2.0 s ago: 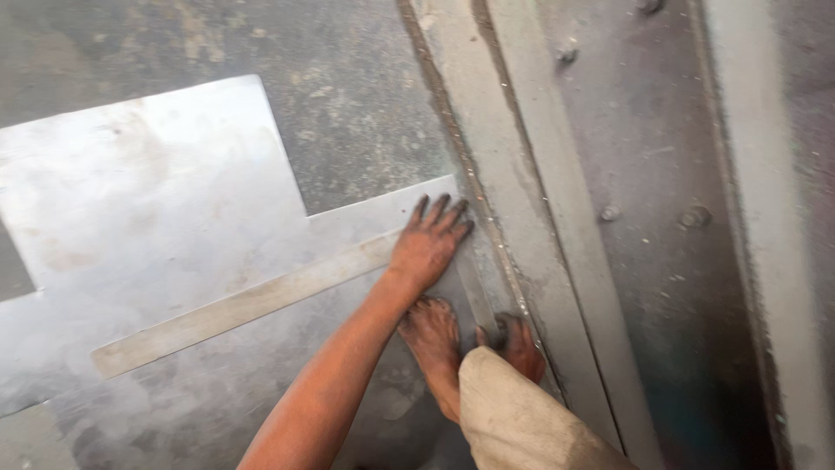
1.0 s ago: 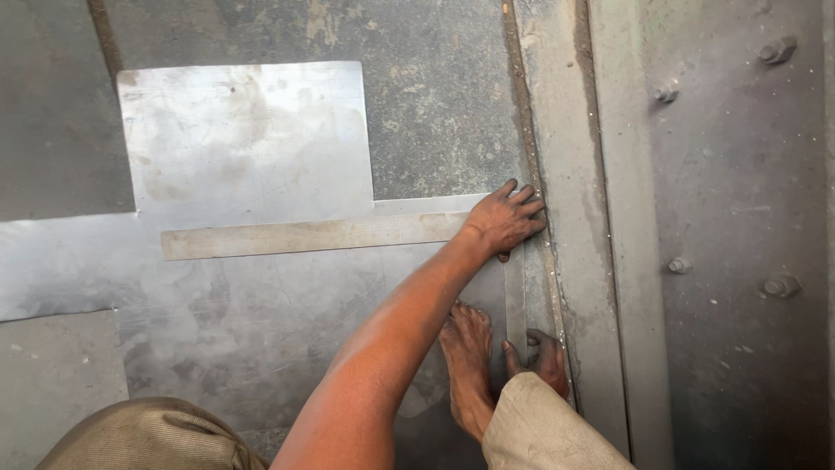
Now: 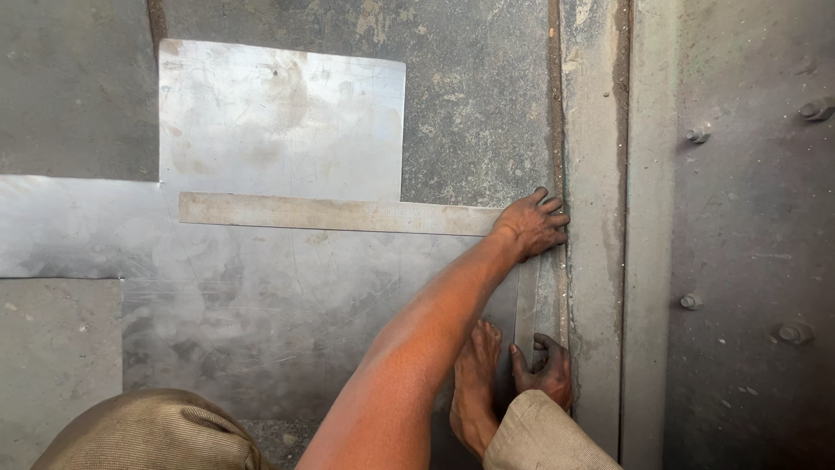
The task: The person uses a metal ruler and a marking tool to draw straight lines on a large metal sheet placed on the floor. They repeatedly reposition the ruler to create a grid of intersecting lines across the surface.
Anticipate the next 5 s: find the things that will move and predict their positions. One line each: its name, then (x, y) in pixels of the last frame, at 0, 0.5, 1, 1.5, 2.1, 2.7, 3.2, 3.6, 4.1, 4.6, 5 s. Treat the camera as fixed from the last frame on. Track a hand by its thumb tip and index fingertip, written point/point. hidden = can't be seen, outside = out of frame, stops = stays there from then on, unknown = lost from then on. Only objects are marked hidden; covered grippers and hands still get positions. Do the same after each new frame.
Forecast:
L-shaped metal ruler: (359, 215) (355, 216) (383, 216) (372, 218) (357, 213) (317, 218) (334, 214) (348, 218) (350, 217) (367, 223) (366, 226)
small yellow marking tool: hidden hidden hidden hidden (596, 263) (220, 166) (303, 194) (518, 216) hidden hidden hidden
left hand: (536, 245)/(558, 239) (530, 258)/(562, 240) (519, 270)/(555, 245) (364, 212)/(267, 202) (347, 220)/(241, 216) (346, 223)/(245, 213) (348, 223)/(247, 211) (351, 222)/(247, 218) (491, 242)/(506, 226) (557, 269)/(555, 269) (537, 271)/(556, 264)
right hand: (510, 351)/(537, 338) (511, 355)/(545, 339) (512, 360)/(548, 341) (513, 360)/(547, 344) (587, 268)/(596, 240) (259, 168)/(219, 155) (328, 193)/(303, 191) (532, 231)/(527, 206) (508, 367)/(535, 355) (511, 370)/(534, 359) (509, 376)/(535, 366)

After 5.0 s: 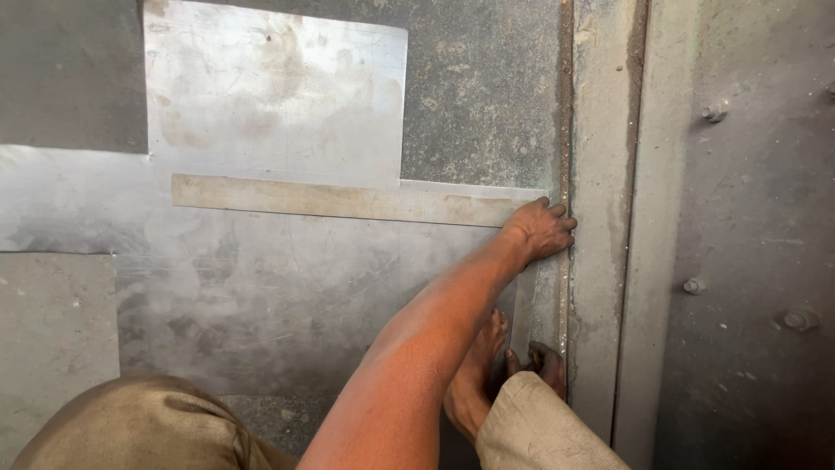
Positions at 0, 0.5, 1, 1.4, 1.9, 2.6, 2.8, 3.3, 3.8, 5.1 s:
L-shaped metal ruler: (363, 202) (359, 205) (358, 204) (356, 204) (361, 206) (385, 207) (388, 206) (376, 205) (364, 203) (351, 199)
small yellow marking tool: hidden (537, 361) (546, 366) (544, 365) (543, 368) hidden hidden hidden hidden (306, 152)
left hand: (537, 250)/(556, 244) (517, 270)/(557, 246) (524, 268)/(556, 252) (523, 270)/(556, 255) (521, 278)/(557, 257) (520, 279)/(554, 252) (521, 279)/(555, 252) (525, 271)/(549, 251) (523, 276)/(553, 251) (221, 192)/(116, 224)
right hand: (505, 355)/(532, 345) (506, 357)/(531, 347) (508, 355)/(536, 343) (513, 356)/(542, 344) (514, 359)/(543, 345) (514, 371)/(547, 356) (516, 368)/(552, 353) (520, 363)/(558, 346) (519, 363)/(553, 341) (320, 157)/(316, 149)

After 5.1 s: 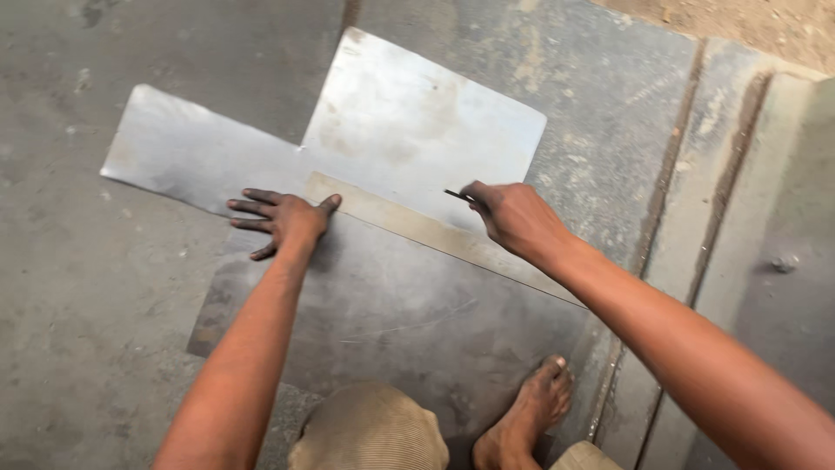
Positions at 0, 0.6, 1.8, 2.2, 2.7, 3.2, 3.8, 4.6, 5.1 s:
L-shaped metal ruler: (446, 238) (414, 229) (405, 233) (447, 244) (447, 237) (483, 284) (461, 248) (470, 259) (468, 258)
small yellow marking tool: (459, 196) hidden hidden hidden hidden hidden (669, 426) (622, 360) (620, 343)
left hand: (339, 197)/(241, 196) (347, 197)/(249, 194) (343, 198)/(244, 199) (340, 201)/(249, 205) (338, 202)/(280, 156) (431, 281)/(427, 247) (448, 264)/(432, 230) (437, 270)/(419, 223) (434, 268)/(418, 221)
right hand: (472, 204)/(467, 195) (355, 176)/(324, 165) (345, 176)/(319, 169) (677, 313)/(643, 297) (587, 420)/(601, 408) outside (663, 429)/(670, 414) (614, 360)/(622, 350) (612, 344)/(618, 336)

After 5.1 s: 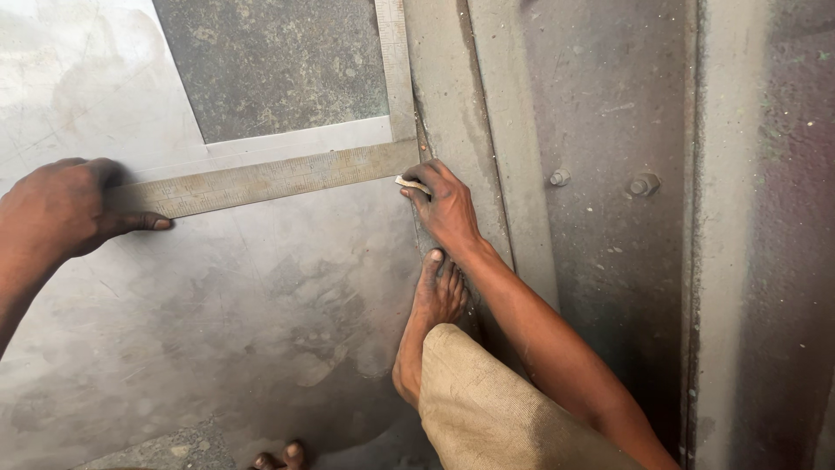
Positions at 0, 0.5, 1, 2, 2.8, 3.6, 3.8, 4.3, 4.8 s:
L-shaped metal ruler: (215, 191) (217, 187) (206, 189) (195, 190) (168, 202) (134, 211) (139, 212) (143, 213) (134, 214)
small yellow marking tool: (412, 185) (404, 178) (413, 186) (417, 222) (387, 225) (302, 215) stops
left hand: (165, 233)/(104, 188) (167, 229)/(107, 192) (165, 226)/(99, 190) (133, 236)/(80, 200) (91, 258)/(34, 217) (92, 260)/(35, 214) (96, 258)/(40, 218) (93, 251)/(41, 210) (94, 261)/(43, 213)
right hand: (405, 191)/(407, 178) (410, 182)/(410, 179) (402, 191)/(408, 176) (410, 224)/(412, 213) (383, 233)/(380, 217) (297, 221)/(295, 207) (295, 223)/(293, 209) (338, 290)/(333, 282) (293, 222)/(290, 210)

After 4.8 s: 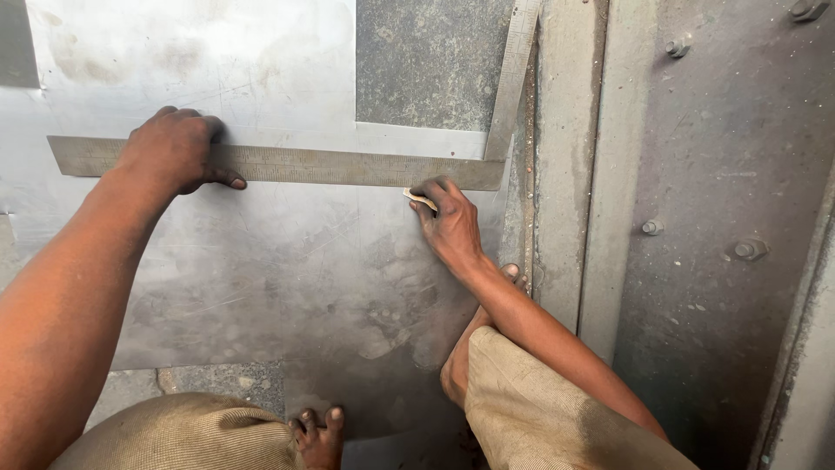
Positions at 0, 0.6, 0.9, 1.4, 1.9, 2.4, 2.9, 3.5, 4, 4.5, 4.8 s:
L-shaped metal ruler: (280, 164) (241, 159) (173, 160) (198, 161) (206, 164) (210, 166) (209, 161) (198, 166) (192, 158) (169, 160) (175, 166)
small yellow marking tool: (419, 198) (422, 191) (424, 186) (393, 265) (388, 205) (377, 193) (379, 202) (370, 214) (362, 225) (367, 219) (263, 201)
left hand: (243, 194)/(215, 145) (196, 182)/(162, 136) (109, 182)/(74, 129) (109, 189)/(87, 142) (107, 186)/(83, 151) (116, 188)/(97, 152) (114, 189)/(92, 151) (116, 188)/(87, 133) (106, 187)/(81, 144) (49, 184)/(4, 142) (15, 189)/outside
right hand: (411, 205)/(412, 193) (498, 247)/(478, 241) (424, 191)/(414, 176) (392, 271)/(392, 255) (381, 212)/(386, 197) (380, 198)/(383, 196) (372, 207)/(378, 195) (381, 270)/(381, 269) (365, 230)/(371, 227) (364, 221)/(373, 216) (256, 206)/(258, 198)

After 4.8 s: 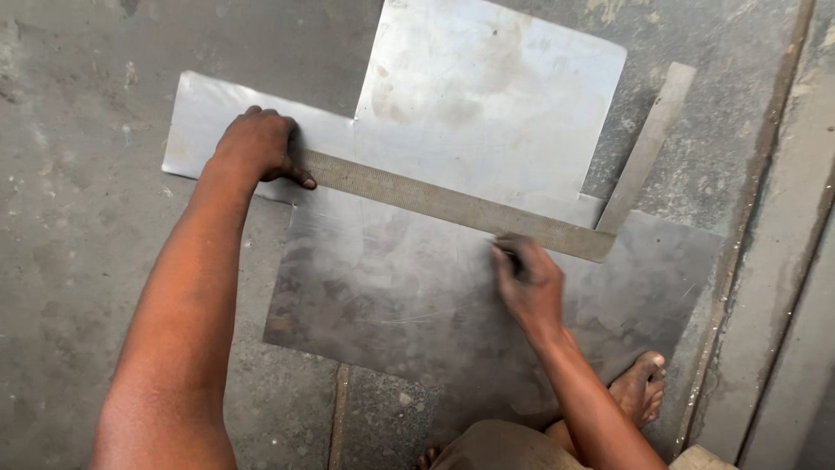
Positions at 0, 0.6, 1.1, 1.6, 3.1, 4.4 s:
small yellow marking tool: (505, 248) (424, 242) (387, 214) (374, 212) hidden (360, 204)
right hand: (497, 250)/(502, 244) (418, 245)/(420, 232) (381, 218)/(383, 209) (369, 216)/(369, 206) (358, 324)/(354, 313) (357, 207)/(357, 201)

